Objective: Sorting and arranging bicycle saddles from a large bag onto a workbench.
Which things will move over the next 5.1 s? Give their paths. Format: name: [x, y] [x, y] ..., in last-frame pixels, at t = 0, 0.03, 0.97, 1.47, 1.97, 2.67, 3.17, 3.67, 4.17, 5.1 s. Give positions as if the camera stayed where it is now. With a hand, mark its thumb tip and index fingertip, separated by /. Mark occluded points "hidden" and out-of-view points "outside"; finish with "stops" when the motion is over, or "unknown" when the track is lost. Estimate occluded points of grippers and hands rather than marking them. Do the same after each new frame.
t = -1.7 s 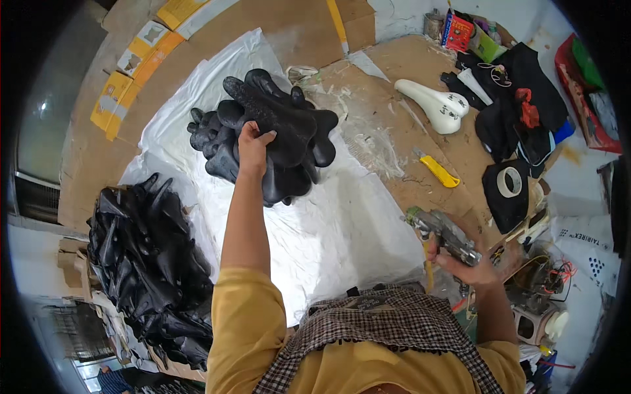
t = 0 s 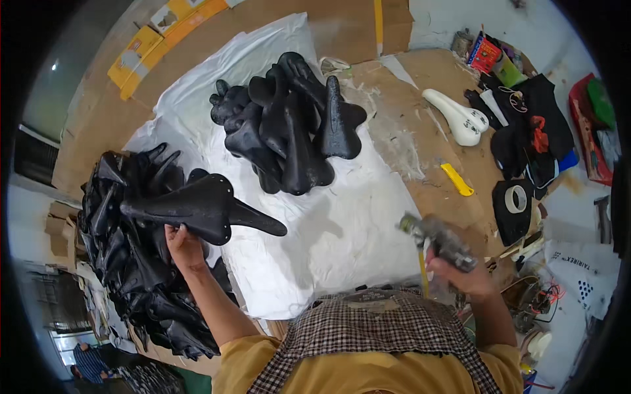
metal spray gun: [440, 240] [446, 235] [429, 233] [429, 232] [412, 227] [437, 233] [459, 248] [490, 240] [484, 175] [464, 152]
black saddle shells: [189, 207] [191, 207] [312, 141] [331, 111] [80, 160] hidden hidden hidden hidden hidden
black saddle shells: hidden hidden hidden hidden [299, 149] [338, 148] [329, 150] [325, 146] [300, 143] [278, 101]
left hand: [184, 225]/[175, 208] [187, 228]/[178, 211] [308, 154]/[313, 140] [326, 117]/[328, 109] [75, 189]/[71, 184] [354, 167]/[341, 150] [310, 138]/[309, 130] [292, 150]/[293, 143] [276, 157]/[276, 150] [268, 133]/[258, 119]
right hand: [433, 269]/[432, 242] [435, 264]/[434, 239] [423, 253]/[425, 221] [422, 253]/[424, 224] [407, 253]/[406, 216] [429, 259]/[432, 222] [455, 275]/[455, 235] [480, 274]/[480, 228] [476, 205]/[477, 158] [457, 175]/[455, 144]

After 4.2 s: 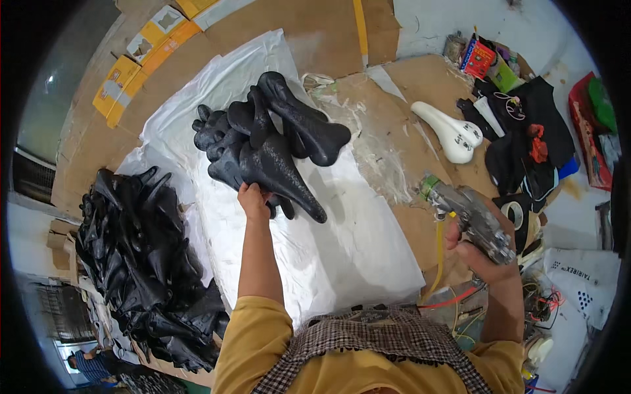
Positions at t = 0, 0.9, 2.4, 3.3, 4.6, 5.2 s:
metal spray gun: [468, 217] [449, 187] [391, 223] [408, 267] [389, 319] [420, 297]
black saddle shells: [276, 174] [247, 137] hidden hidden hidden hidden
black saddle shells: hidden hidden hidden [288, 220] [220, 254] [249, 210]
left hand: [258, 184]/[258, 176] [245, 163]/[236, 148] [229, 138]/[224, 138] [285, 238]/[291, 236] [220, 273]/[218, 258] [252, 233]/[247, 217]
right hand: [456, 251]/[462, 196] [438, 215]/[439, 176] [392, 245]/[390, 210] [408, 294]/[403, 255] [382, 346]/[382, 300] [413, 320]/[416, 279]

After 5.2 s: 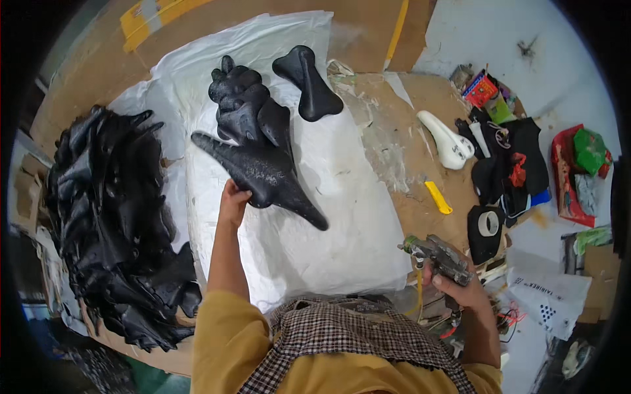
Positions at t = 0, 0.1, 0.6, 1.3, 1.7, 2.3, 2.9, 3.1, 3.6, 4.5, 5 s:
metal spray gun: [438, 258] [432, 248] [429, 224] [432, 177] [411, 181] [397, 188] [384, 212] [380, 222] [376, 232] [354, 223] [390, 195]
black saddle shells: [252, 169] [247, 184] [242, 214] [290, 137] [326, 83] [328, 76] [74, 103] hidden hidden hidden hidden
black saddle shells: hidden hidden hidden hidden hidden hidden hidden hidden [227, 149] [214, 123] [214, 130]
left hand: [250, 193]/[248, 177] [247, 206]/[241, 186] [235, 231]/[233, 212] [283, 153]/[283, 137] [310, 95]/[312, 85] [309, 84]/[306, 75] [70, 119]/[53, 143] [191, 208]/[176, 209] [165, 269]/[164, 265] [220, 136]/[219, 128] [203, 153]/[202, 143]
right hand: [433, 279]/[432, 243] [429, 268]/[425, 237] [431, 238]/[425, 217] [426, 190]/[426, 174] [407, 194]/[408, 176] [392, 200]/[393, 183] [384, 227]/[383, 214] [386, 241]/[384, 230] [369, 257]/[366, 218] [344, 248]/[351, 213] [377, 216]/[385, 187]

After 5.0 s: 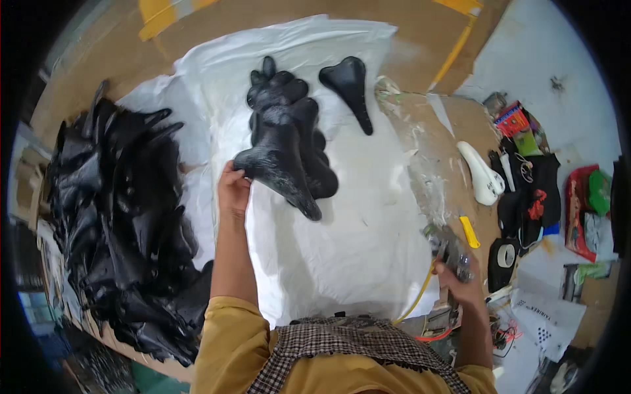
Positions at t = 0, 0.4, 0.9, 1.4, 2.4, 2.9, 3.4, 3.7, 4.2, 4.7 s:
metal spray gun: [449, 250] [488, 209] [429, 233] [417, 233] [411, 279] [416, 254] [405, 262] [402, 266] [435, 236] [398, 259]
black saddle shells: [279, 171] [323, 174] [376, 118] [386, 107] hidden hidden hidden hidden hidden hidden
black saddle shells: hidden hidden hidden hidden [284, 123] [232, 133] [307, 138] [308, 137] [212, 165] [298, 135]
black bicycle saddle shell: [348, 85] [348, 85] [348, 85] [337, 74] hidden hidden hidden hidden hidden hidden
left hand: [240, 174]/[238, 162] [300, 176]/[286, 166] [339, 112]/[334, 107] [357, 109]/[345, 105] [272, 126]/[267, 114] [201, 153]/[197, 137] [303, 138]/[295, 127] [308, 137]/[300, 126] [194, 172]/[188, 159] [290, 136]/[287, 127]
right hand: [436, 270]/[443, 241] [469, 228]/[475, 203] [422, 248]/[428, 225] [410, 248]/[415, 224] [404, 300]/[407, 266] [409, 276]/[414, 240] [397, 283]/[402, 249] [394, 286]/[398, 253] [419, 262]/[430, 219] [391, 277]/[396, 246]

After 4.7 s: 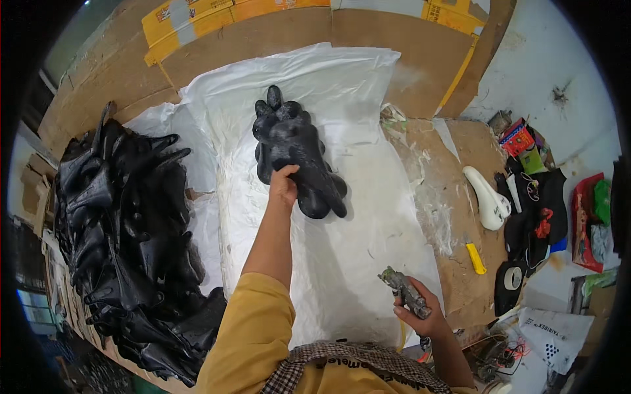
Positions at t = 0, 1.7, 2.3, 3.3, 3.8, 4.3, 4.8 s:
metal spray gun: [405, 292] [422, 268] [428, 258] [419, 275] [412, 245] [401, 263] [437, 222]
black saddle shells: [306, 165] [277, 159] [276, 187] [294, 147] [203, 187] [274, 135] [204, 181]
left hand: [298, 167]/[294, 157] [252, 169]/[255, 161] [265, 201]/[247, 187] [304, 163]/[287, 144] [197, 204]/[188, 183] [274, 150]/[270, 132] [199, 199]/[194, 175]
right hand: [398, 310]/[404, 279] [415, 289]/[419, 255] [418, 278]/[425, 246] [410, 297]/[415, 262] [399, 273]/[406, 230] [391, 285]/[395, 249] [421, 255]/[431, 208]

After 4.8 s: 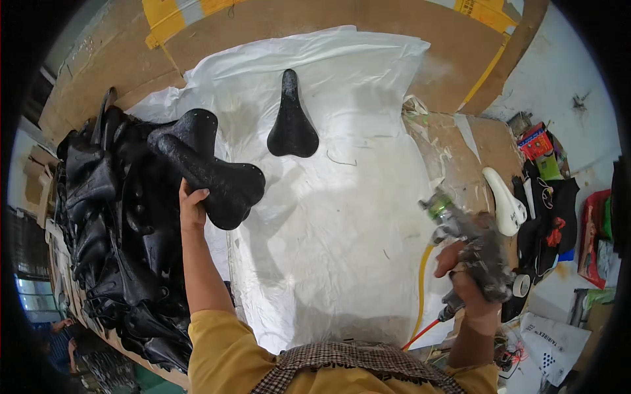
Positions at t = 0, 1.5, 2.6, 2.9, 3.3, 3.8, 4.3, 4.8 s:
metal spray gun: [471, 241] [396, 298] hidden hidden hidden hidden hidden hidden
left hand: [205, 192]/[200, 166] [175, 290]/[179, 288] outside outside outside outside outside outside
right hand: [452, 276]/[465, 225] [391, 317]/[392, 285] [354, 352]/[337, 343] outside outside outside/[228, 389] outside outside

